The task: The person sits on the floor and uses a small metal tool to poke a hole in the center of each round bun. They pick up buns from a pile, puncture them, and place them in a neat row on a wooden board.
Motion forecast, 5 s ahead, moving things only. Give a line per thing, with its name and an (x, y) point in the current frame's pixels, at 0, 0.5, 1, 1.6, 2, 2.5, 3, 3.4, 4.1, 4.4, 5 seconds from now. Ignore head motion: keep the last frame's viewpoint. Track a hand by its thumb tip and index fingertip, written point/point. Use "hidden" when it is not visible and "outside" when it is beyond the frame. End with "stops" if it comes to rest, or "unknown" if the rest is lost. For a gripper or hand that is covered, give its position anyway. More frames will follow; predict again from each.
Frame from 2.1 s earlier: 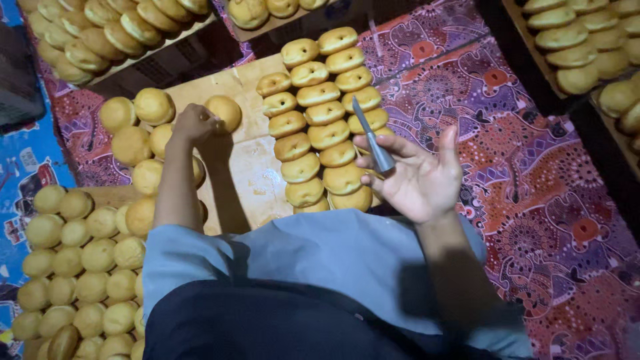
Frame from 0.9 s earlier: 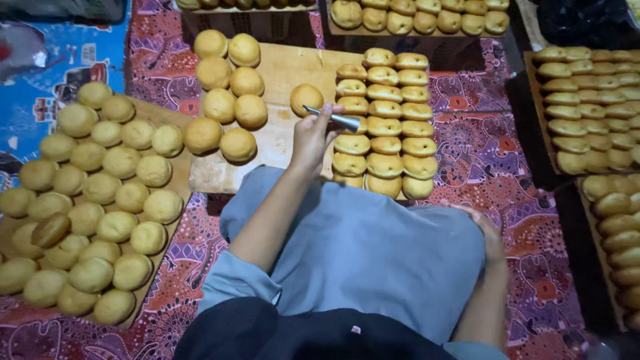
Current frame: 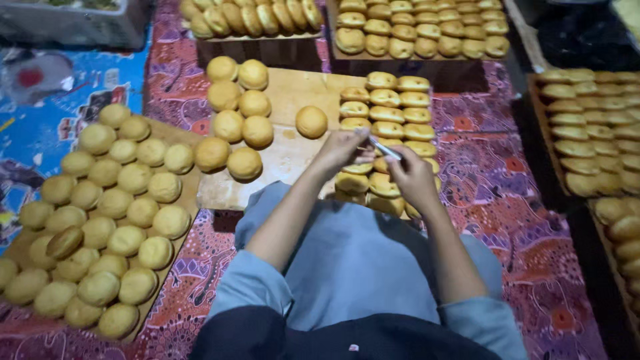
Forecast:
metal piping nozzle: (385, 150) (402, 155) (392, 151) (374, 165) (360, 167) (365, 172) (369, 177) (376, 170) hidden hidden (445, 176)
round golden bun: (311, 122) (302, 118) (335, 92) (330, 142) (328, 147) (343, 167) (345, 166) (352, 164) (358, 176) (362, 174) (346, 99)
left hand: (362, 129)/(369, 142) (301, 117)/(283, 119) (327, 94)/(313, 78) (313, 134)/(316, 116) (314, 127)/(325, 120) (356, 152)/(358, 142) (354, 149)/(358, 140) (352, 149)/(353, 141) (359, 159)/(362, 153) (379, 204)/(354, 152) (335, 122)/(335, 90)
right hand: (386, 157)/(388, 151) (404, 150)/(403, 151) (401, 146)/(393, 148) (372, 166)/(379, 160) (362, 177)/(370, 179) (364, 171)/(372, 180) (372, 158)/(376, 173) (388, 157)/(391, 172) (382, 155)/(384, 170) (380, 154)/(384, 167) (459, 158)/(457, 166)

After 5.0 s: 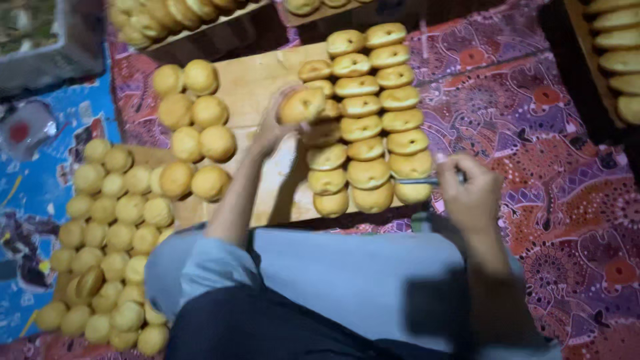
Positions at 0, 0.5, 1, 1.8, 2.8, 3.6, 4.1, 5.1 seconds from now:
metal piping nozzle: (430, 181) (419, 168) (408, 167) (389, 185) (309, 189) (327, 236) hidden hidden
round golden bun: (302, 106) (300, 51) (308, 61) stops
round golden bun: (210, 183) (210, 183) (210, 183) (210, 183) (227, 208) (305, 224) (326, 239) (330, 238)
round golden bun: (177, 180) (177, 180) (177, 180) (183, 187) (196, 195) stops
left hand: (304, 125)/(298, 88) (288, 65)/(293, 47) (277, 54)/(275, 38) (170, 165)/(182, 168) (243, 202)/(214, 188) (302, 210)/(311, 193) (327, 220)/(334, 206) (331, 220)/(334, 207)
right hand: (445, 159)/(444, 166) (421, 148)/(425, 157) (403, 151)/(409, 159) (394, 160)/(398, 168) (308, 170)/(316, 174) (329, 233)/(337, 235) (342, 225)/(345, 230) (336, 219)/(345, 229)

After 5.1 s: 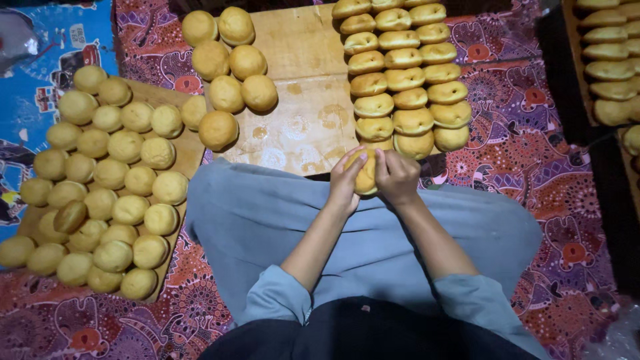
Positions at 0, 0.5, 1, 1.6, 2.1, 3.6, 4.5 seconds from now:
metal piping nozzle: hidden hidden (386, 152) (438, 134) (435, 132) hidden hidden
round golden bun: (364, 172) (359, 172) (365, 163) (352, 146) (350, 148) hidden (347, 151)
round golden bun: (259, 93) (259, 93) (259, 93) (259, 93) (259, 93) (339, 164) (348, 169)
left hand: (364, 157)/(365, 148) (357, 157)/(359, 149) (375, 183)/(363, 142) (353, 166)/(363, 132) (352, 171)/(358, 130) (340, 151)/(341, 139) (347, 150)/(350, 143)
right hand: (376, 150)/(382, 162) (369, 151)/(376, 163) (386, 140)/(390, 146) (447, 115)/(445, 124) (445, 111)/(447, 121) (357, 161)/(368, 170) (364, 148)/(370, 161)

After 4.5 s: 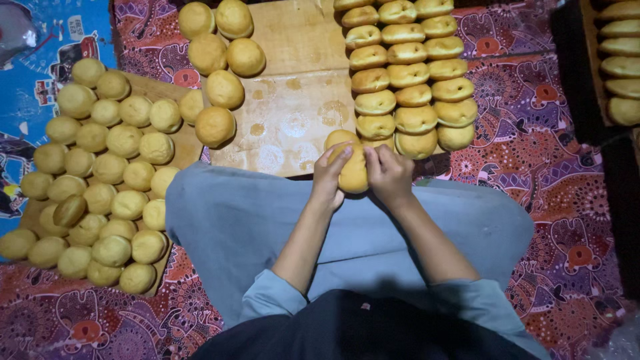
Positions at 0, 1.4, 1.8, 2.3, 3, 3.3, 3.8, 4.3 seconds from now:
metal piping nozzle: hidden (386, 144) (437, 134) (428, 132) (423, 119) stops
round golden bun: (351, 168) (366, 152) (340, 125) stops
left hand: (350, 149)/(353, 142) (373, 176)/(359, 131) (340, 137)/(345, 112) (334, 131)/(337, 108) (355, 174)/(331, 127) (359, 170)/(337, 125) (341, 129)/(325, 111) (340, 129)/(328, 113)
right hand: (367, 148)/(373, 161) (392, 131)/(394, 139) (458, 110)/(454, 128) (444, 108)/(441, 126) (430, 112)/(434, 116) (423, 119)/(429, 112) stops

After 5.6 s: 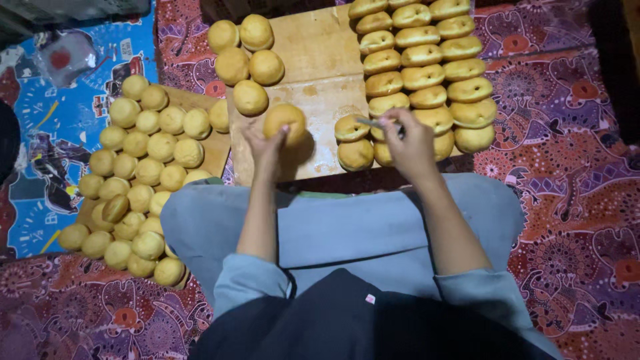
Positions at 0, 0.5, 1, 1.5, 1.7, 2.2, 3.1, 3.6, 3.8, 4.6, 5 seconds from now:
metal piping nozzle: (381, 124) (359, 164) (370, 164) (365, 162) hidden hidden (365, 147) (360, 146) (361, 147) (351, 158) (356, 138)
round golden bun: (285, 124) (316, 155) (337, 161) (337, 161) (337, 165) (333, 166) (336, 161) (335, 166) (337, 166) (308, 171) (299, 135)
left hand: (284, 129)/(254, 121) (301, 146)/(312, 131) (339, 153)/(341, 137) (337, 149)/(341, 136) (341, 152)/(344, 139) (334, 151)/(337, 138) (327, 147)/(332, 135) (320, 145)/(329, 134) (323, 147)/(332, 133) (308, 150)/(311, 131) (323, 113)/(321, 93)
right hand: (382, 120)/(383, 118) (363, 164)/(367, 160) (376, 148)/(381, 162) (373, 150)/(378, 161) (363, 145)/(368, 157) (346, 158)/(359, 148) (453, 246)/(503, 227) (481, 188)/(460, 184) (491, 178)/(466, 171) (518, 162)/(565, 128) (345, 141)/(353, 129)

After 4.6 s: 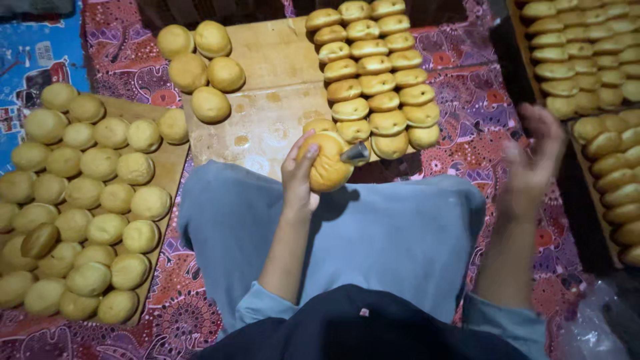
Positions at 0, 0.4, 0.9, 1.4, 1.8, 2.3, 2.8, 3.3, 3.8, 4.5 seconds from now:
metal piping nozzle: (354, 154) (363, 132) (362, 141) (345, 115) (320, 99) (325, 103) (332, 107) (331, 108) (333, 107) (338, 112)
round golden bun: (326, 161) (325, 123) (329, 134) (313, 122) (290, 114) (295, 115) (300, 117) stops
left hand: (315, 146)/(314, 131) (334, 109)/(328, 93) (333, 116)/(330, 108) (307, 104)/(303, 97) (275, 97)/(272, 89) (282, 98)/(279, 90) (290, 100)/(286, 92) (291, 100)/(286, 93) (291, 100)/(286, 91) (297, 99)/(290, 91)
right hand: (501, 146)/(534, 116) (354, 135)/(360, 125) (350, 130)/(358, 135) (421, 98)/(364, 91) (441, 94)/(374, 71) (435, 90)/(404, 135) (431, 89)/(399, 132) (384, 120)/(390, 128) (381, 193)/(372, 147) (357, 117)/(351, 107)

